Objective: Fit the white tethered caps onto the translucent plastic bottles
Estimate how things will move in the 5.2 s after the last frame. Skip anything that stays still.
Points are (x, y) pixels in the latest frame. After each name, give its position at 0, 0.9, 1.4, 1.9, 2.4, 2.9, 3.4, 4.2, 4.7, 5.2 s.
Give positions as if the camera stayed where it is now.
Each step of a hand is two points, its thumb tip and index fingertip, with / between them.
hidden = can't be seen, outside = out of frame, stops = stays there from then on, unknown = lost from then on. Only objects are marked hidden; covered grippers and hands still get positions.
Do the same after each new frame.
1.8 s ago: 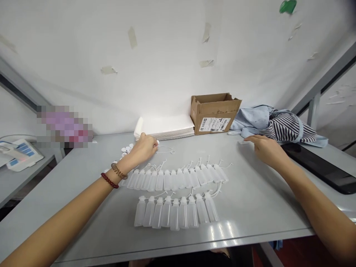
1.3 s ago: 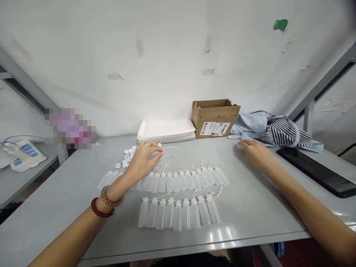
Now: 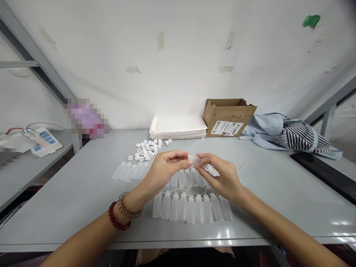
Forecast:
translucent plastic bottle: (196, 160) (199, 160) (200, 161) (198, 162) (201, 159) (203, 159) (200, 163) (204, 171) (237, 209) (233, 212)
white tethered cap: (190, 156) (192, 157) (195, 159) (194, 159) (193, 160) (192, 156) (195, 158) (200, 160) (234, 195) (229, 195)
left hand: (192, 161)/(192, 157) (196, 165)/(199, 155) (193, 160)/(198, 157) (196, 159)/(196, 159) (191, 161)/(194, 166) (190, 155)/(189, 165) (196, 162)/(193, 177) (207, 180)/(205, 158) (243, 224)/(243, 195) (241, 221)/(232, 200)
right hand: (201, 166)/(200, 170) (203, 166)/(199, 170) (202, 167)/(200, 169) (199, 165)/(191, 155) (200, 163)/(197, 147) (201, 162)/(199, 147) (203, 164)/(194, 155) (206, 166)/(194, 165) (253, 195)/(242, 182) (251, 196)/(247, 198)

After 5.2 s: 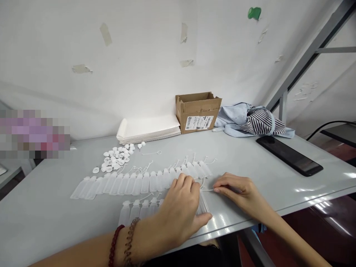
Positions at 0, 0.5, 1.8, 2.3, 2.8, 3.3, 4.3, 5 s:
translucent plastic bottle: (217, 130) (217, 130) (217, 130) (217, 129) (216, 133) (176, 139) (157, 163) (159, 161)
white tethered cap: (159, 152) (159, 152) (159, 152) (158, 152) (158, 153) (147, 138) (147, 159) (152, 159)
left hand: (209, 215)/(201, 195) (210, 213)/(198, 199) (136, 148)/(139, 146) (157, 152)/(159, 154) (157, 153)/(159, 157) (146, 138)/(148, 142) (147, 160)/(150, 160) (148, 161)/(156, 162)
right hand: (216, 188)/(214, 191) (218, 186)/(210, 189) (222, 131)/(215, 127) (225, 133)/(216, 132) (221, 135)/(214, 135) (180, 144)/(173, 137) (163, 167)/(156, 158) (163, 168)/(156, 157)

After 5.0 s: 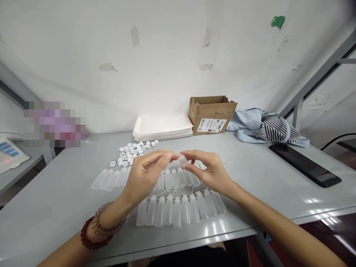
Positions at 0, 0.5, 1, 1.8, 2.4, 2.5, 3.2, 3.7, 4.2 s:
translucent plastic bottle: (182, 159) (185, 164) (185, 171) (205, 179) (226, 206) (225, 204) (226, 201) stops
white tethered cap: (177, 157) (185, 152) (184, 158) (204, 165) (224, 189) (224, 186) (222, 188) stops
left hand: (172, 159)/(180, 160) (184, 176)/(184, 151) (186, 180)/(185, 156) (212, 192)/(206, 168) (233, 211)/(220, 197) (232, 211)/(220, 198) (238, 220)/(220, 195) (148, 150)/(145, 149) (155, 142)/(152, 149)
right hand: (183, 167)/(178, 156) (188, 160)/(180, 152) (188, 167)/(178, 160) (226, 170)/(221, 172) (243, 186)/(237, 189) (242, 186)/(236, 189) (239, 187)/(234, 192) (227, 154)/(218, 157) (220, 143)/(216, 147)

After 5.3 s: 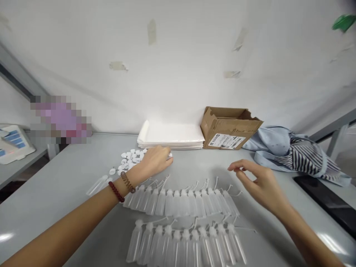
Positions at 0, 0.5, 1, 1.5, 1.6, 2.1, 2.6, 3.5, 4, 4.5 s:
translucent plastic bottle: (232, 204) (232, 204) (230, 203) (230, 200) (229, 196) (194, 181) (190, 194) (192, 196) (193, 199) (192, 199)
white plastic cap: (170, 155) (159, 163) (170, 155) (175, 161) (175, 164) (174, 178) (181, 192) (184, 195) stops
left hand: (168, 156)/(165, 158) (158, 161)/(158, 159) (170, 156)/(169, 158) (175, 162)/(174, 161) (175, 166)/(175, 164) (176, 178)/(176, 176) (184, 192)/(185, 193) (186, 195)/(184, 194) (183, 201)/(187, 191) (185, 194)/(181, 207)
right hand: (236, 171)/(229, 172) (228, 196)/(225, 191) (231, 202)/(226, 193) (231, 201)/(224, 196) (233, 199)/(226, 193) (196, 182)/(186, 176) (195, 197)/(184, 191) (191, 195)/(193, 194) (193, 194)/(193, 187) (192, 200)/(190, 199)

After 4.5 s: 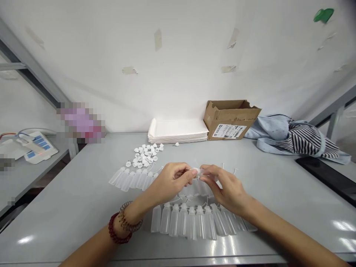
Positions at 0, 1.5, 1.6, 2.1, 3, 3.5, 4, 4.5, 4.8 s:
translucent plastic bottle: (204, 174) (205, 179) (206, 179) (209, 151) (201, 151) stops
white plastic cap: (196, 172) (199, 178) (199, 179) (204, 148) (197, 146) stops
translucent plastic bottle: (230, 182) (230, 182) (230, 182) (230, 182) (230, 182) (230, 182) (231, 176) (215, 169) (209, 180)
white plastic cap: (177, 144) (177, 144) (177, 144) (177, 144) (176, 152) (173, 155) (173, 155) (193, 174) (196, 172)
left hand: (198, 171)/(195, 183) (199, 175)/(195, 189) (201, 178)/(197, 189) (176, 150)/(177, 147) (175, 153)/(175, 150) (173, 156)/(173, 156) (175, 156)/(173, 156) (198, 176)/(193, 175) (199, 174)/(198, 172)
right hand: (204, 176)/(202, 175) (202, 176)/(205, 180) (203, 174)/(206, 181) (212, 151)/(209, 150) (234, 188)/(225, 172) (234, 199)/(220, 175) (235, 188)/(220, 168) (216, 179)/(205, 153) (213, 193)/(200, 164)

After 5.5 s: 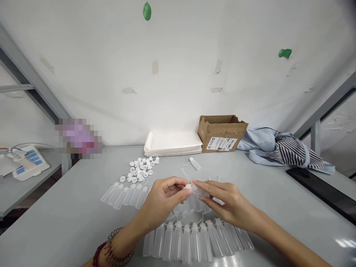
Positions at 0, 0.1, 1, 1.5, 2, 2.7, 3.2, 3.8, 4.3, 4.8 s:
translucent plastic bottle: (201, 191) (199, 186) (201, 197) (200, 195) (205, 175) (208, 173) (210, 172) (208, 171) (210, 171) (202, 180)
white plastic cap: (189, 187) (187, 184) (192, 196) (191, 192) (190, 216) hidden hidden hidden hidden (187, 175)
left hand: (192, 190)/(192, 188) (190, 188)/(191, 187) (188, 197)/(195, 201) (190, 190)/(186, 205) (185, 198)/(186, 204) (185, 210)/(184, 224) (188, 214)/(186, 224) (188, 215)/(188, 225) (189, 207)/(187, 214) (185, 171)/(180, 179)
right hand: (205, 197)/(191, 178) (206, 192)/(192, 178) (201, 189)/(195, 186) (200, 190)/(195, 184) (210, 172)/(206, 168) (212, 171)/(207, 167) (214, 170)/(209, 167) (215, 169)/(210, 166) (215, 168)/(210, 165) (205, 178)/(201, 172)

